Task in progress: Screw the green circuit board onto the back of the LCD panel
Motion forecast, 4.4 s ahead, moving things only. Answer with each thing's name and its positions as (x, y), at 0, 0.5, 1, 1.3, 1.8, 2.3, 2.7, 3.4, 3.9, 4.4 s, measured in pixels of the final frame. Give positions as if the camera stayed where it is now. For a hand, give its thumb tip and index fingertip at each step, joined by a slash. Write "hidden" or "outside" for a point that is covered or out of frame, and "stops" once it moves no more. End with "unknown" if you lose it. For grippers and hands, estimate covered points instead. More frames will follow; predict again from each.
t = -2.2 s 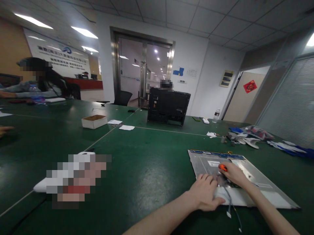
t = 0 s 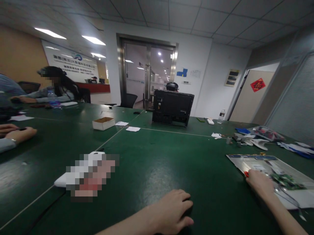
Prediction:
silver LCD panel: (279, 178) (291, 178) (265, 183) (228, 185) (184, 190) (171, 190) (166, 191) (163, 194) stops
orange-handled screwdriver: (247, 174) (263, 177) (227, 185) (180, 196) (110, 216) (137, 233) (210, 205) (205, 220) (200, 199) (189, 180)
black and teal screwdriver: hidden (138, 207) (148, 208) (150, 200) hidden hidden hidden hidden hidden (151, 167)
left hand: (193, 225)/(197, 208) (143, 215)/(150, 207) (153, 214)/(159, 207) (154, 205)/(160, 195) (156, 163)/(160, 160) (159, 175)/(159, 164) (155, 173)/(157, 161) (145, 175)/(149, 170) (145, 190)/(144, 194) (155, 171)/(155, 173)
right hand: (249, 177)/(248, 180) (261, 180)/(265, 186) (230, 189)/(228, 190) (178, 197)/(181, 189) (103, 228)/(118, 212) (147, 233)/(145, 204) (203, 200)/(201, 189) (199, 211)/(197, 200) (198, 197)/(194, 191) (188, 182)/(187, 183)

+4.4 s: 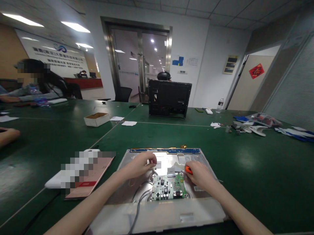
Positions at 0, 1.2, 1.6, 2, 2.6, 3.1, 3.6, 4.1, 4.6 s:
green circuit board: (169, 187) (169, 187) (166, 187) (166, 170) (168, 186) (168, 188) (168, 187) (178, 181) (178, 181)
orange-handled screwdriver: (189, 170) (176, 167) (190, 197) (188, 168) (191, 196) (190, 186) (192, 182) (197, 155) (190, 150)
black and teal screwdriver: (150, 161) (149, 162) hidden hidden hidden (150, 161) (150, 164) (153, 163) (159, 159)
left hand: (153, 165)/(154, 167) (153, 166)/(154, 167) (152, 164)/(154, 163) (152, 164)/(153, 164) (153, 164)/(154, 165) (152, 165)/(154, 164) (153, 169)/(155, 165) (156, 166)/(157, 163) (160, 161)/(164, 160)
right hand: (189, 172)/(187, 173) (177, 169)/(168, 166) (187, 191)/(177, 186) (181, 170)/(180, 174) (190, 189)/(178, 186) (183, 209)/(177, 175) (186, 191)/(178, 172) (194, 141)/(183, 148) (191, 139)/(183, 149)

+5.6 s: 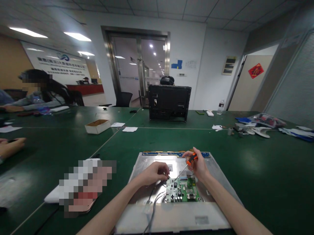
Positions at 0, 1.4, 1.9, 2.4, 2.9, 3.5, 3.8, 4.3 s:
orange-handled screwdriver: (191, 161) (194, 161) (193, 163) (195, 161) (195, 163) (197, 161) (193, 164) (183, 149)
left hand: (167, 180)/(168, 177) (170, 181)/(170, 180) (167, 184)/(170, 182) (169, 182)/(170, 182) (171, 182)/(171, 184) (170, 179)/(171, 181) stops
right hand: (192, 147)/(184, 157) (196, 147)/(189, 157) (197, 149)/(188, 161) (197, 148)/(189, 159) (197, 152)/(188, 161) (200, 149)/(190, 158) (196, 151)/(187, 160) (185, 141)/(182, 150)

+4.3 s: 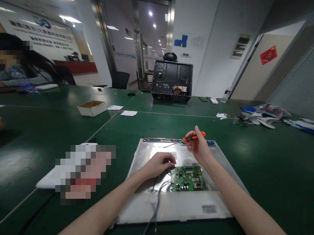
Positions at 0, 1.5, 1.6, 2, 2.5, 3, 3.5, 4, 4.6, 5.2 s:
orange-handled screwdriver: (190, 138) (190, 140) (191, 141) (194, 141) (193, 141) (192, 142) (183, 149) (180, 148) stops
left hand: (174, 166)/(176, 167) (170, 168)/(174, 170) (171, 168)/(174, 170) (171, 170)/(174, 172) (170, 169)/(173, 171) (169, 169)/(173, 170) stops
right hand: (194, 129)/(189, 138) (188, 136)/(187, 143) (188, 136)/(187, 144) (192, 137)/(190, 145) (189, 137)/(188, 142) (186, 144)/(195, 132) (179, 153)/(184, 138) (179, 158)/(180, 136) (177, 157)/(180, 136) (177, 158)/(180, 139)

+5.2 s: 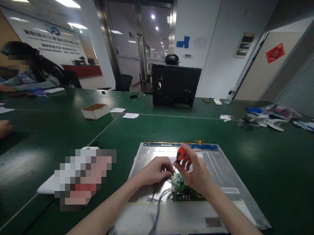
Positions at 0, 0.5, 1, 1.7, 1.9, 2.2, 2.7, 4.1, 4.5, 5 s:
right hand: (178, 163)/(180, 144) (178, 163)/(181, 145) (180, 161)/(182, 144) (181, 162)/(182, 143) (180, 161)/(181, 145) (182, 161)/(182, 142) (185, 159)/(184, 141) (182, 161)/(184, 146) (185, 161)/(184, 144) (170, 156)/(179, 154)

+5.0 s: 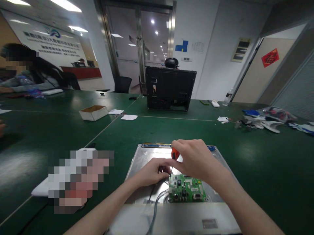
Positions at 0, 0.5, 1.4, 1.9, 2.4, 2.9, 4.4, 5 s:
right hand: (168, 158)/(176, 156) (167, 158)/(175, 157) (177, 161)/(175, 157) (176, 161)/(176, 158) (174, 160)/(175, 157) (171, 158)/(175, 155) stops

